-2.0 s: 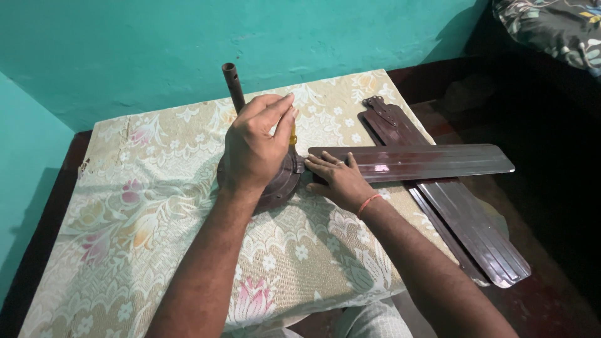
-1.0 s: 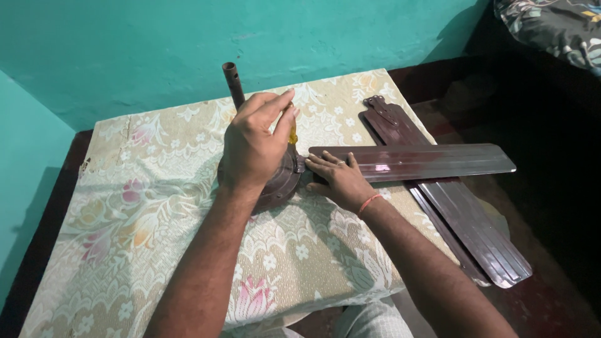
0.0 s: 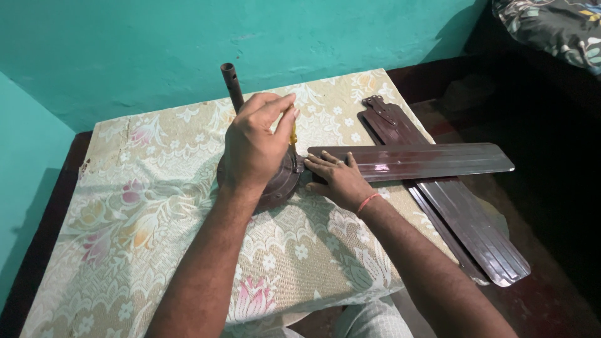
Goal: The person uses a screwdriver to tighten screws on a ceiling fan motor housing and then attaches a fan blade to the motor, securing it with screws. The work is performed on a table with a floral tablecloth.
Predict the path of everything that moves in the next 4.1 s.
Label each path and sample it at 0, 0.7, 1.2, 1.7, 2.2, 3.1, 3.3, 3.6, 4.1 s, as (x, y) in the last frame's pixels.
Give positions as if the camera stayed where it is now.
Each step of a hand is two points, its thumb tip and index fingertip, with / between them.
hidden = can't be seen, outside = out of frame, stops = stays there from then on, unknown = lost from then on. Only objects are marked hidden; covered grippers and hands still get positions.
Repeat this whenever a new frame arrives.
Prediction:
right hand: (306, 190)/(305, 163) (307, 190)/(305, 163) (306, 190)/(305, 163) (307, 191)/(306, 163) (306, 190)/(305, 163) (306, 189)/(315, 154) stops

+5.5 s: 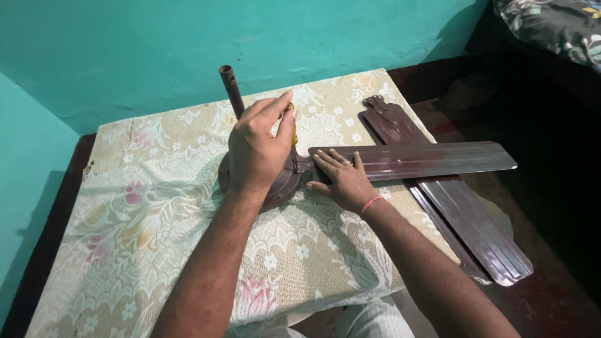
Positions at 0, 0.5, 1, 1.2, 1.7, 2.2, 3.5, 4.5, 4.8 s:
right hand: (308, 188)/(315, 157) (308, 189)/(314, 157) (308, 189)/(316, 157) (309, 189)/(316, 157) (308, 188)/(315, 156) (308, 189)/(315, 157) (308, 189)/(315, 157) (335, 183)/(318, 152) (331, 179)/(318, 155)

